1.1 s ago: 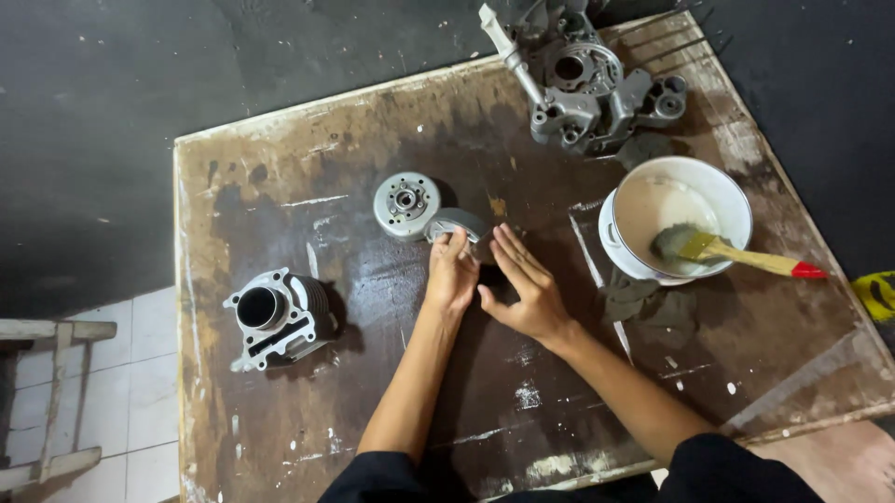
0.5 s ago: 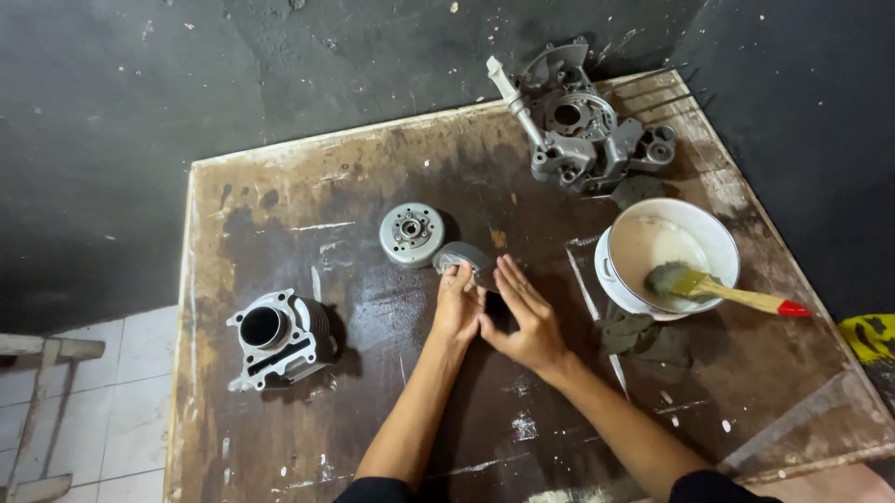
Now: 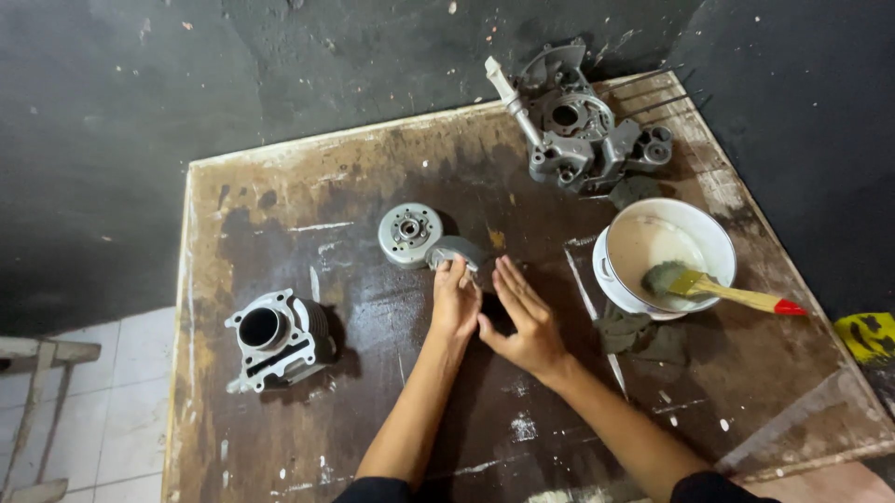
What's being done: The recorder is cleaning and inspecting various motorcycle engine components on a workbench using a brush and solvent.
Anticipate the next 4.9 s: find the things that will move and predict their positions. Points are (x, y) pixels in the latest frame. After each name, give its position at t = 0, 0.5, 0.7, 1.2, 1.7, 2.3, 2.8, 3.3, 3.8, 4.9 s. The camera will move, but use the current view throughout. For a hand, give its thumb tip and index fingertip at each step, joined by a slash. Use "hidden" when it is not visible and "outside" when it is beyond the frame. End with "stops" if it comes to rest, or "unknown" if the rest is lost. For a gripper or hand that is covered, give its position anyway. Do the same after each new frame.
curved metal brake shoe: (460, 253) (472, 256) (468, 257) (470, 250) (531, 242) (523, 240) stops
round silver flywheel rotor: (410, 232) (410, 232) (410, 232) (410, 232) (410, 232) (410, 232) (418, 236) (448, 238) (443, 245) (448, 267)
folded grey sandpaper piece: hidden hidden hidden hidden (645, 248) hidden hidden (640, 243) (630, 234) (448, 227)
left hand: (459, 257)/(457, 252) (475, 260)/(473, 259) (470, 263)/(469, 259) (469, 252)/(478, 247) (528, 247)/(522, 248) (487, 228)/(478, 219) (445, 260)/(387, 230) (461, 276)/(422, 209) (446, 265)/(418, 218) (426, 268)/(427, 240)
right hand: (486, 311)/(499, 267) (486, 306)/(502, 263) (487, 306)/(500, 263) (494, 306)/(497, 263) (650, 257)/(662, 244) (642, 264)/(634, 250) (643, 272)/(645, 261) (639, 244)/(648, 228) (630, 248)/(631, 216) (449, 252)/(445, 220)

